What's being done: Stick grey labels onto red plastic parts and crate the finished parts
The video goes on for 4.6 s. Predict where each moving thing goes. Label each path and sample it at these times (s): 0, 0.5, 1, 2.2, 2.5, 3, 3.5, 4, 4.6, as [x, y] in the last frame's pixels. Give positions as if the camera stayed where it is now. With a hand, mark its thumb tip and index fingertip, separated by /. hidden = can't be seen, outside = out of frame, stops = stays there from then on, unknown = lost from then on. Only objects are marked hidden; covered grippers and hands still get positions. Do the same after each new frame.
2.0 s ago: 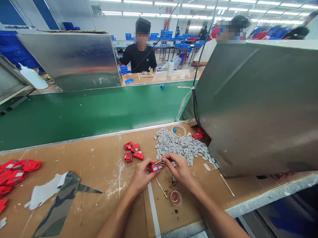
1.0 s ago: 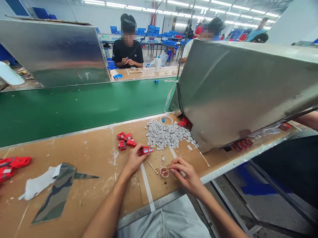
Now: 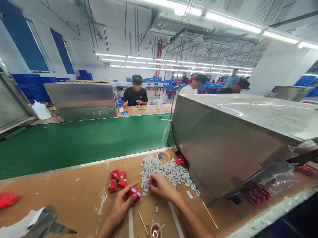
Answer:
small grey label: [150, 184] [146, 180] [142, 185] [141, 189] [139, 192] [136, 191] hidden hidden hidden
left hand: [135, 194]/[137, 185] [136, 191]/[138, 184] [138, 193]/[142, 184] [139, 194]/[140, 187] [135, 199]/[139, 189] [130, 196]/[134, 189] [135, 196]/[136, 192] [135, 196]/[135, 197] [135, 195]/[136, 196]
right hand: [152, 189]/[147, 188] [145, 180]/[143, 180] [141, 186]/[143, 185] [141, 189]/[140, 193] [139, 193]/[140, 195] [138, 192]/[136, 186] [137, 193]/[136, 184] [136, 197]/[135, 192] [136, 196]/[136, 191]

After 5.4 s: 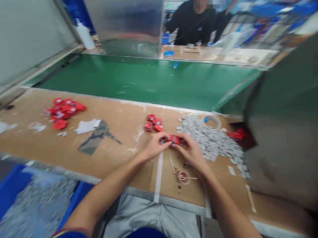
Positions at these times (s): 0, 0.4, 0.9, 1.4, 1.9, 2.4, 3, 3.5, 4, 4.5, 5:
red plastic part: [174, 140] [177, 143] [177, 136] [174, 138] [173, 138] [175, 138] [176, 137] outside outside outside outside
red plastic part: [158, 128] [158, 128] [158, 128] [158, 128] [158, 128] [158, 128] [158, 128] [162, 128] [156, 145] [164, 143] [157, 177]
left hand: [172, 142]/[172, 142] [172, 143]/[173, 144] [176, 141]/[176, 134] [177, 141]/[175, 136] [177, 141]/[175, 137] [179, 143]/[176, 136] [179, 141]/[177, 134] [161, 128]/[163, 126] [162, 148]/[157, 135] [168, 143]/[167, 137] [158, 179]/[158, 166]
right hand: [174, 143]/[175, 139] [173, 147]/[175, 142] [177, 139]/[174, 138] [177, 140]/[176, 142] [176, 142]/[177, 147] [177, 139]/[176, 143] [180, 140]/[179, 143] outside outside [228, 202]/[222, 193] [195, 177]/[190, 173]

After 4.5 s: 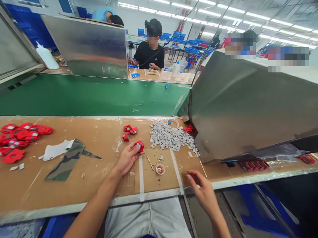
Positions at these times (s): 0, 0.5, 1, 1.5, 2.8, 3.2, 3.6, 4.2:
red plastic part: [140, 147] [138, 176] [144, 173] [147, 178] [145, 177] [145, 178] stops
thin wooden glue stick: [161, 169] [164, 166] [166, 164] [166, 170] stops
left hand: [142, 145]/[141, 141] [138, 175]/[138, 168] [148, 177]/[141, 170] [149, 183]/[148, 176] [149, 181]/[148, 176] [148, 182]/[147, 176] [147, 183]/[148, 177] [147, 184]/[148, 172]
right hand: [189, 176]/[187, 173] [166, 166]/[163, 166] [169, 164]/[167, 166] [172, 169]/[170, 173] [168, 169]/[166, 171] [167, 149]/[165, 150] [165, 147]/[162, 148] [174, 150]/[170, 149]

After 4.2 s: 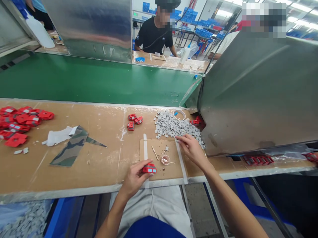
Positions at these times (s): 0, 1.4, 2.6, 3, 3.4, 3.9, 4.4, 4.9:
red plastic part: [150, 169] [153, 171] [158, 174] [168, 174] [216, 208] [251, 218] [240, 215] [214, 204]
small grey label: [176, 139] [155, 172] [156, 178] [156, 181] hidden hidden hidden hidden
left hand: [152, 173]/[153, 162] [153, 179]/[154, 169] [155, 182]/[156, 174] [157, 184]/[158, 182] [162, 198]/[162, 179] [162, 181]/[166, 182] [160, 187]/[163, 187] [157, 188]/[164, 174]
right hand: [180, 141]/[176, 140] [156, 171]/[156, 175] [156, 177]/[156, 183] [158, 178]/[158, 185] [168, 192]/[165, 171] [168, 187]/[166, 169] [164, 189]/[162, 175] [168, 184]/[165, 183]

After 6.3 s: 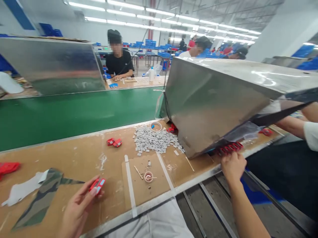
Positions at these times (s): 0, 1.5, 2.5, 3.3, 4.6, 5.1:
red plastic part: [98, 186] [136, 194] [139, 196] [138, 195] [135, 194] [137, 206]
thin wooden glue stick: [152, 177] [151, 173] [143, 189] [155, 177] [151, 181] [151, 181]
small grey label: hidden hidden hidden hidden [163, 151] [146, 205]
left hand: [98, 187]/[99, 178] [141, 199]/[140, 189] [142, 198]/[141, 194] [142, 197]/[141, 193] [138, 198]/[138, 187] [140, 214]/[139, 196]
right hand: [224, 156]/[222, 156] [153, 172]/[151, 175] [147, 187]/[150, 192] [157, 176]/[158, 180] [165, 153]/[164, 155] [150, 199]/[150, 204]

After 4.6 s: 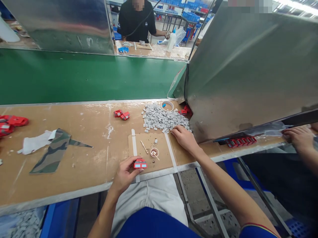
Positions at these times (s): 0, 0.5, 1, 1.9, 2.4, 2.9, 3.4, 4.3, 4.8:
red plastic part: [140, 164] [142, 174] [143, 175] [144, 184] [142, 182] [149, 172] [150, 174] [150, 177] [226, 164]
small grey label: [171, 131] [152, 175] [146, 171] [147, 181] hidden hidden hidden hidden hidden
left hand: [143, 168]/[143, 159] [144, 181]/[144, 167] [145, 179]/[145, 168] [145, 182]/[150, 179] [138, 184]/[144, 178] [144, 176]/[146, 175] [145, 179]/[147, 175] [153, 185]/[155, 172] [134, 171]/[136, 160]
right hand: [173, 133]/[171, 134] [157, 171]/[155, 175] [147, 170]/[147, 173] [147, 180]/[149, 185] [147, 187]/[143, 177] [147, 179]/[147, 168] [147, 181]/[148, 173] [158, 179]/[158, 182] [228, 165]/[225, 167]

